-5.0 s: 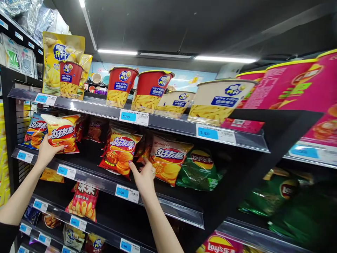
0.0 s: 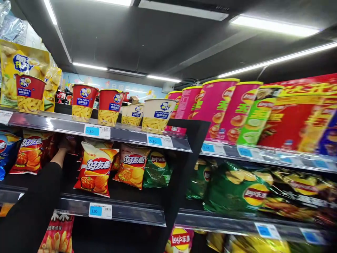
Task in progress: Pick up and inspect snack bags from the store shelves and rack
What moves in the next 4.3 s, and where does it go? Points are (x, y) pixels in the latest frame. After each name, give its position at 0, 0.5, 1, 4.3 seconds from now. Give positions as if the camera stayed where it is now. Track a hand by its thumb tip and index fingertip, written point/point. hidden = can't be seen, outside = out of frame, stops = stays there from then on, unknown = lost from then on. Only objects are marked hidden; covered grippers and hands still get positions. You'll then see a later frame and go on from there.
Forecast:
red and cream chip bag: hidden hidden (64, 152) (51, 250)

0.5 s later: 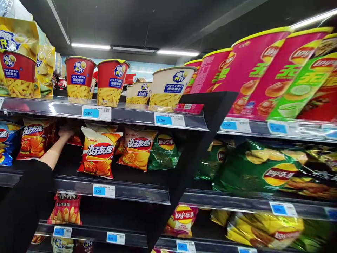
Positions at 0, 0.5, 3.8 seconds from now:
red and cream chip bag: hidden (66, 140) (56, 225)

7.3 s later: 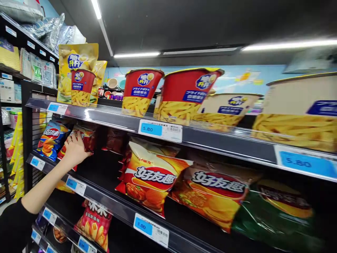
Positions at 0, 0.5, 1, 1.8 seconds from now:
red and cream chip bag: (78, 143) (74, 143) (78, 210) outside
left hand: (93, 150)/(81, 132) (73, 155)/(63, 132) (64, 212)/(75, 195) outside

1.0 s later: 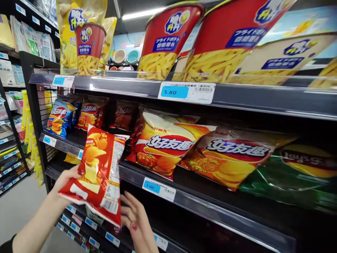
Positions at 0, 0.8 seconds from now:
red and cream chip bag: (98, 172) (95, 235)
left hand: (85, 175)/(92, 163) (87, 233)/(90, 209)
right hand: (132, 218)/(125, 195) (112, 227)/(108, 209)

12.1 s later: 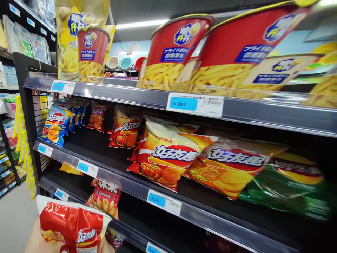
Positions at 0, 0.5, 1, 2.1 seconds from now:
red and cream chip bag: (73, 231) (76, 227) (79, 224) outside

